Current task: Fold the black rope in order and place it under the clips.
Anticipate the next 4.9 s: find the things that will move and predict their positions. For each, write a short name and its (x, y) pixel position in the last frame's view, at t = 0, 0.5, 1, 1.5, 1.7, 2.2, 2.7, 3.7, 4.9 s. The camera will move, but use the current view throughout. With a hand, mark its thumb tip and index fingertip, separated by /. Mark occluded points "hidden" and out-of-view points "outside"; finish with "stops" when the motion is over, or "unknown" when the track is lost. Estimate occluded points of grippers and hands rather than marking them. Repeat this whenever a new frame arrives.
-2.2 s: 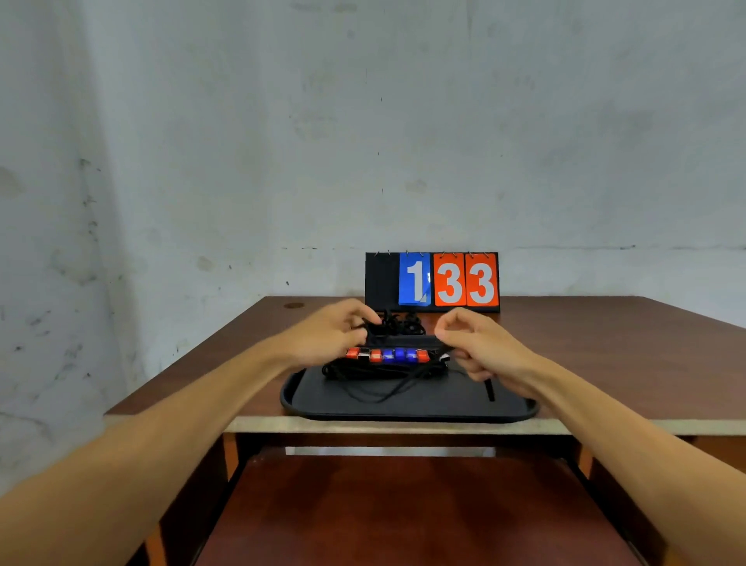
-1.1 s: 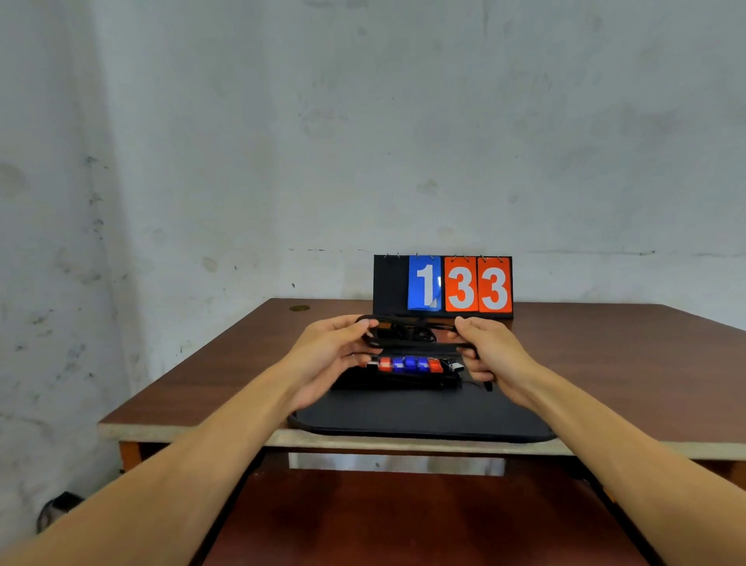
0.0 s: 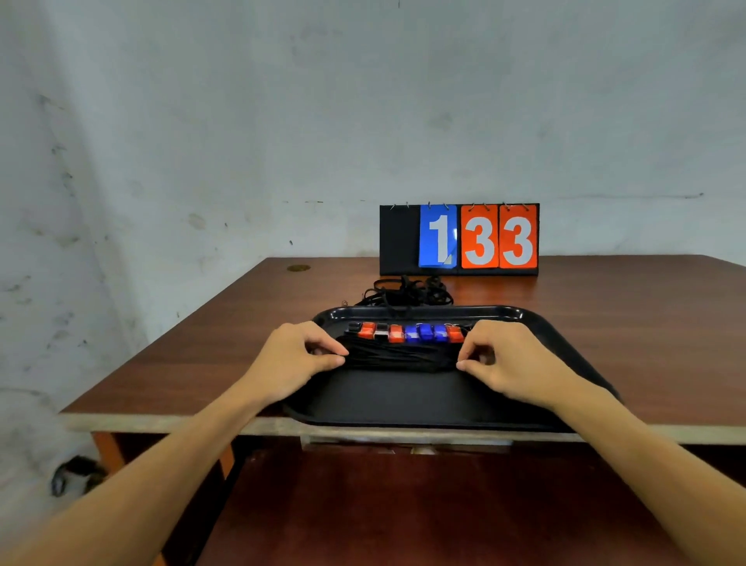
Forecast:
black rope: hidden hidden hidden (373, 292) (387, 280) (384, 288) (355, 299) (399, 216) (463, 220)
left hand: (343, 361)/(348, 354) (340, 355)/(345, 349) (286, 308)/(308, 312) (299, 318)/(311, 314) (309, 314)/(317, 313) (315, 314)/(319, 314) (306, 304)/(315, 306) (389, 213)/(369, 196) (402, 227)/(401, 232)
right hand: (456, 366)/(458, 366) (454, 358)/(454, 349) (385, 301)/(392, 296) (380, 290)/(386, 295) (378, 250)/(384, 260) (377, 272)/(385, 269) (358, 303)/(365, 301) (402, 139)/(394, 146) (496, 162)/(486, 164)

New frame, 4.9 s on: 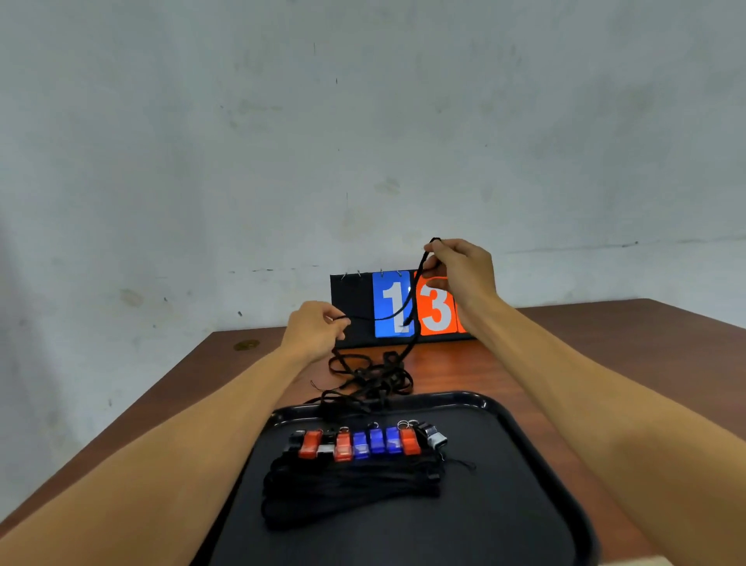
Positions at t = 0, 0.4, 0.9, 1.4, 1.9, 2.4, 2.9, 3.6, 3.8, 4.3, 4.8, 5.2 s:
black rope: (408, 306) (408, 302) (357, 353) (383, 426) (345, 465) (253, 463) (324, 492) outside (372, 487) (367, 465) (340, 511) (343, 496)
left hand: (345, 314)/(345, 319) (342, 298)/(349, 310) (352, 377)/(365, 325) (345, 329)/(368, 353) (299, 326)/(286, 335) (167, 342)/(208, 347) (242, 401)/(237, 404) (364, 509)/(361, 407) (330, 496)/(332, 457) (296, 458)/(314, 448) (276, 528)/(279, 504) (275, 507)/(285, 492)
right hand: (436, 247)/(425, 250) (418, 242)/(406, 248) (358, 233)/(343, 247) (390, 245)/(373, 259) (350, 351)/(340, 364) (275, 443)/(265, 541) (395, 459)/(412, 503) (361, 482)/(393, 553) (414, 413)/(411, 480) (436, 446)/(418, 459) (408, 505)/(404, 500) (405, 483)/(400, 480)

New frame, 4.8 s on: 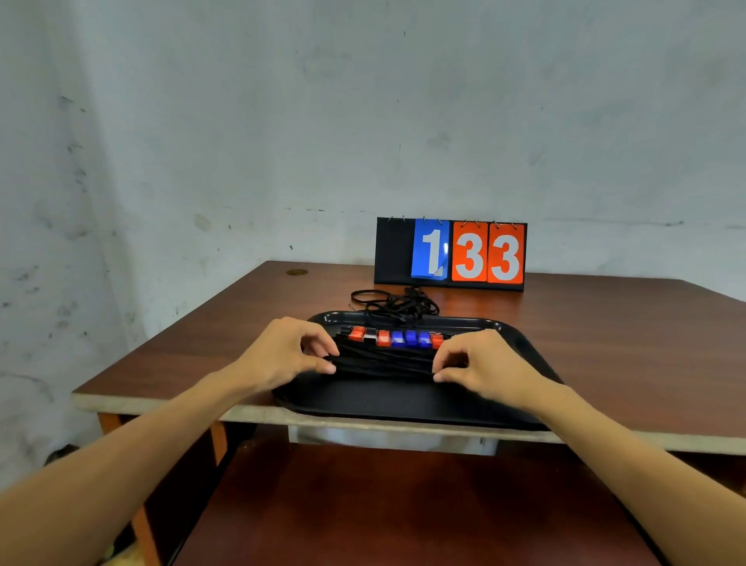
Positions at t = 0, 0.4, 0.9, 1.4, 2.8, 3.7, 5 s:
black rope: hidden hidden hidden hidden (354, 200) (401, 238) (382, 351)
left hand: (334, 374)/(339, 358) (332, 365)/(342, 354) (331, 364)/(339, 349) (300, 315)/(308, 311) (363, 192)/(370, 199) (373, 126)/(387, 147) (318, 338)/(325, 333)
right hand: (434, 376)/(431, 372) (433, 364)/(429, 363) (435, 361)/(429, 360) (396, 304)/(397, 300) (389, 145)/(374, 148) (413, 246)/(388, 254) (442, 357)/(438, 350)

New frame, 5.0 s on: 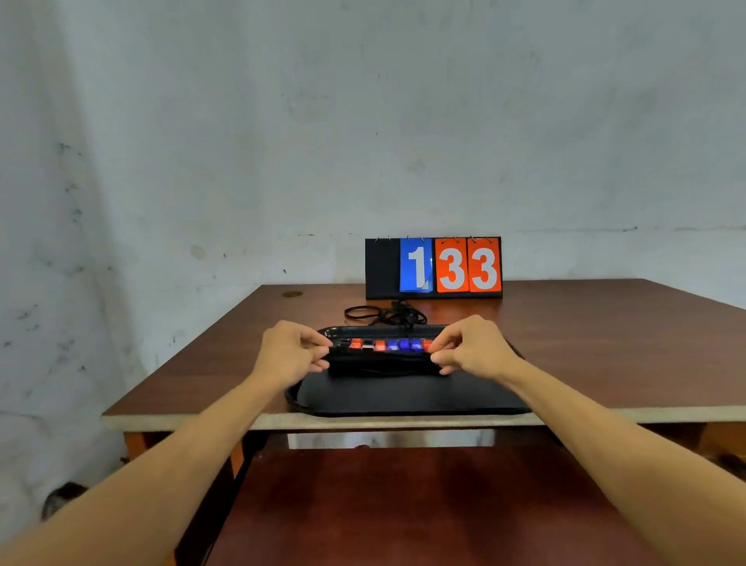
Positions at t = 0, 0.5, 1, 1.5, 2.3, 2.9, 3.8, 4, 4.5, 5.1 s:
black rope: (380, 357) (388, 370) (385, 370) (391, 375) stops
black rope: hidden hidden hidden hidden (378, 308) (370, 282) (427, 244) (446, 259) (463, 276) (425, 276)
left hand: (323, 350)/(329, 345) (342, 366)/(342, 362) (341, 369)/(337, 362) (314, 324)/(317, 330) (310, 342)/(316, 337) (326, 332)/(309, 317) (402, 266)/(404, 258) (431, 283)/(446, 275) (424, 281)/(428, 283) (432, 224)/(436, 229)
right hand: (433, 358)/(429, 352) (440, 370)/(440, 367) (434, 363)/(439, 368) (394, 318)/(401, 305) (380, 288)/(378, 282) (377, 240)/(376, 231) (463, 214)/(469, 203) (478, 212)/(484, 201) (512, 252)/(516, 238) (441, 251)/(439, 261)

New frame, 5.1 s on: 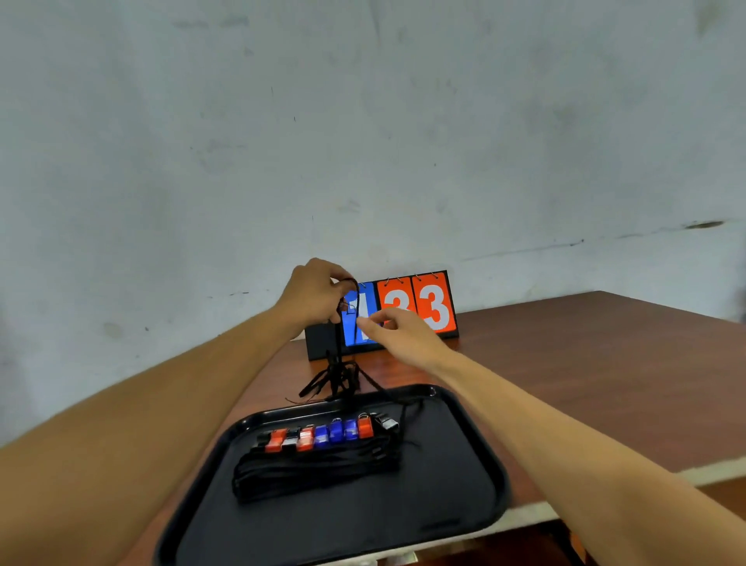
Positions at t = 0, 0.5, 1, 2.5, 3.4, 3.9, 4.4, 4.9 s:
black rope: (346, 344) (320, 344) (294, 324) (340, 329) (281, 321) (320, 352) (311, 380) (300, 399)
left hand: (345, 281)/(354, 285) (279, 261)/(296, 267) (214, 287)/(230, 287) (295, 287)/(300, 301) (242, 313)/(237, 319) (245, 298)/(248, 311) (257, 266)/(263, 280) (184, 308)/(172, 319)
right hand: (358, 313)/(362, 322) (317, 372)/(324, 374) (311, 338)/(308, 331) (387, 340)/(386, 321) (289, 316)/(281, 343) (330, 376)/(330, 398) (255, 324)/(234, 363) (318, 381)/(327, 430)

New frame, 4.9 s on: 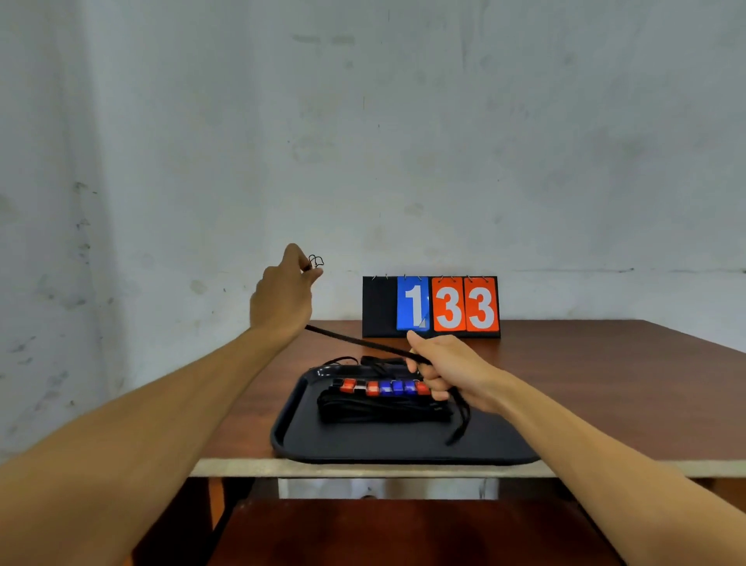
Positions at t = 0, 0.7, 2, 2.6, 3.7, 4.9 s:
black rope: (385, 348) (403, 406) (371, 407) (378, 415) (384, 418) (384, 418)
black rope: (367, 362) (367, 362) (367, 362) (367, 362) (381, 362) (351, 311)
left hand: (313, 262)/(303, 270) (415, 356)/(404, 284) (320, 401)/(326, 397) (327, 416)/(330, 411) (283, 367)/(296, 363) (371, 264)/(370, 255)
right hand: (407, 332)/(410, 369) (392, 318)/(416, 370) (426, 415)/(418, 412) (431, 414)/(427, 412) (390, 353)/(388, 359) (368, 238)/(362, 241)

